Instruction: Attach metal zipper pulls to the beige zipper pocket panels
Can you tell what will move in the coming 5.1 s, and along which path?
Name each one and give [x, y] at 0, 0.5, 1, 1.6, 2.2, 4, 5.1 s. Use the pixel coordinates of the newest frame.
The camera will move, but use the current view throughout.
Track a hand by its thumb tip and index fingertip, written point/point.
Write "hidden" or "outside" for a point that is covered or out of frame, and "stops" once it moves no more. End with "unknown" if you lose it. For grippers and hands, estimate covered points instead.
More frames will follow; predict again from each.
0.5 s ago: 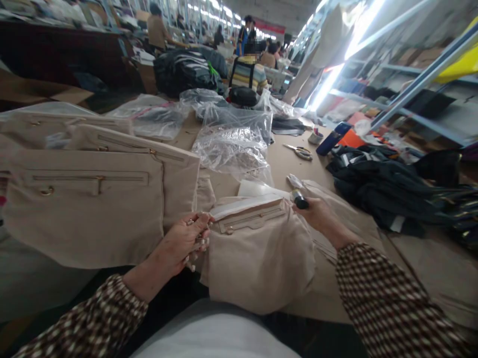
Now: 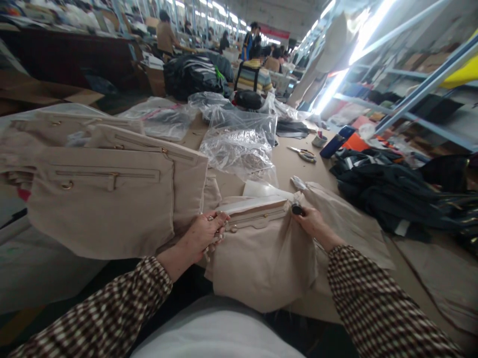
small mallet with black handle and yellow tip: [298, 209] [322, 226] [314, 226] [287, 220] [299, 231] [281, 222] [295, 203]
handful of metal zipper pulls: [216, 233] [215, 214] [235, 213] [262, 238] [257, 241] [260, 230] [257, 213]
beige zipper pocket panel: [261, 257] [261, 258] [270, 274] stops
beige zipper pocket panel: [250, 204] [256, 202] [268, 212] [252, 209] stops
left hand: [232, 211]/[229, 220] [227, 194]/[228, 202] [253, 203]/[248, 211] [289, 236]/[279, 238] [284, 226]/[276, 235] [271, 235]/[263, 233] [282, 210]/[276, 214]
right hand: [293, 213]/[294, 215] [305, 223]/[312, 239] [311, 231]/[312, 235] [271, 223]/[274, 227] [284, 225]/[287, 226] [283, 228]/[281, 229] [274, 202]/[278, 206]

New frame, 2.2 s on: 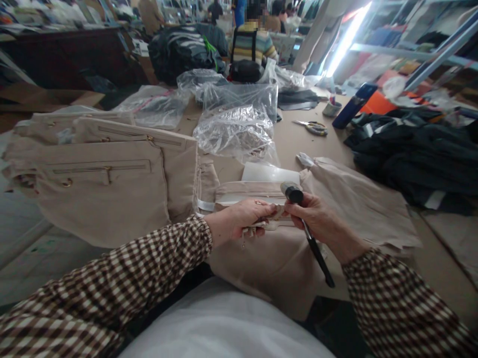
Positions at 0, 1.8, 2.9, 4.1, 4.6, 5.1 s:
small mallet with black handle and yellow tip: [300, 211] [283, 203] [294, 181] hidden [272, 183] [281, 178]
handful of metal zipper pulls: [255, 225] [260, 213] [254, 196] hidden hidden hidden
left hand: [283, 207]/[276, 217] [272, 218]/[263, 216] [280, 190]/[274, 195] unknown
right hand: [283, 206]/[288, 207] [285, 210]/[283, 211] [270, 182]/[277, 186] unknown

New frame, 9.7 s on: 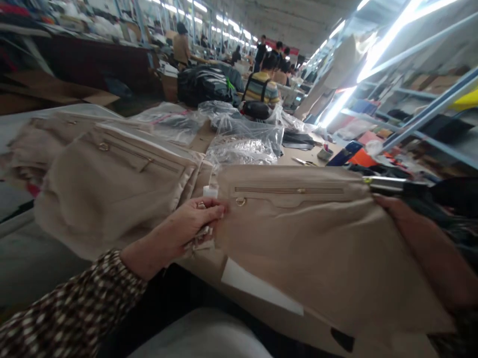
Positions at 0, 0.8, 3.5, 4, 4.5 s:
small mallet with black handle and yellow tip: [403, 187] [281, 228] hidden hidden [248, 148]
handful of metal zipper pulls: [202, 229] [253, 248] [200, 274] [229, 192] [13, 128]
beige zipper pocket panel: [314, 244] [258, 296] [254, 265] [221, 240] [143, 168]
left hand: [230, 210]/[222, 212] [275, 213]/[275, 226] [205, 267]/[207, 270] [230, 202]/[229, 207] [58, 102]/[67, 108]
right hand: [364, 200]/[354, 202] [261, 225]/[265, 230] unknown

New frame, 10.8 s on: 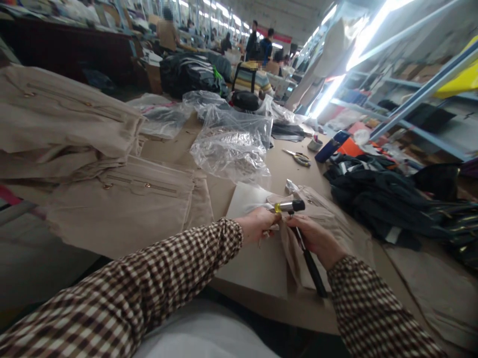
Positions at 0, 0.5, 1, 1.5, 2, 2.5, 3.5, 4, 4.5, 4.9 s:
small mallet with black handle and yellow tip: [295, 224] [364, 190] [224, 228] [266, 219] [262, 224] [256, 226] [247, 221] [270, 217] [274, 218] [283, 224]
handful of metal zipper pulls: [267, 230] [256, 220] [240, 221] [213, 223] [226, 241] [225, 241] hidden hidden [227, 225] [243, 228]
beige zipper pocket panel: [314, 249] [347, 239] [220, 271] [235, 277] stops
beige zipper pocket panel: hidden [290, 239] [253, 206] stops
left hand: [284, 217]/[283, 219] [263, 213]/[262, 215] [217, 200]/[213, 205] [239, 189]/[241, 196] [253, 210]/[251, 220] [258, 223]/[247, 230] unknown
right hand: [285, 221]/[285, 224] [345, 223]/[341, 212] [205, 236]/[210, 241] [249, 207]/[245, 205] [245, 212]/[248, 221] [245, 232]/[251, 233] [248, 229]/[249, 233] [267, 225]/[265, 232] [270, 229]/[270, 230] [265, 216]/[268, 218]

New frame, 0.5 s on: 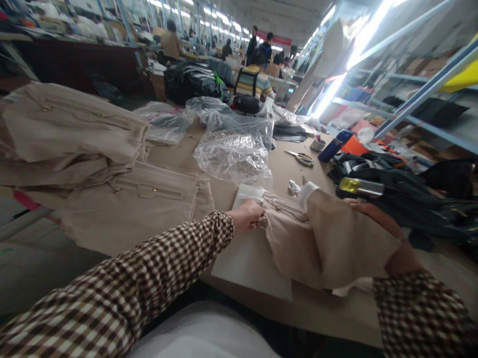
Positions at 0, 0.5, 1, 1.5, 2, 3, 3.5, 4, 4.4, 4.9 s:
small mallet with black handle and yellow tip: [366, 189] [227, 229] [268, 220] [264, 224] [259, 227] [250, 222] [272, 218] [277, 219] [285, 225] [286, 210]
handful of metal zipper pulls: [259, 221] [243, 222] [216, 225] [229, 241] [228, 242] hidden hidden [231, 227] [245, 229] [249, 209]
beige zipper pocket panel: [351, 239] [224, 272] [239, 277] stops
beige zipper pocket panel: [291, 239] [254, 207] stops
left hand: [266, 215]/[264, 216] [220, 202]/[217, 207] [240, 190]/[243, 198] [254, 211]/[253, 221] [260, 224]/[250, 231] unknown
right hand: [348, 222]/[343, 211] [209, 237]/[214, 242] [250, 208]/[247, 206] [247, 213]/[250, 222] [248, 233]/[254, 234] [251, 231]/[253, 235] [269, 226]/[268, 233] [273, 230]/[273, 231] [267, 217]/[270, 218] [267, 203]/[271, 206]

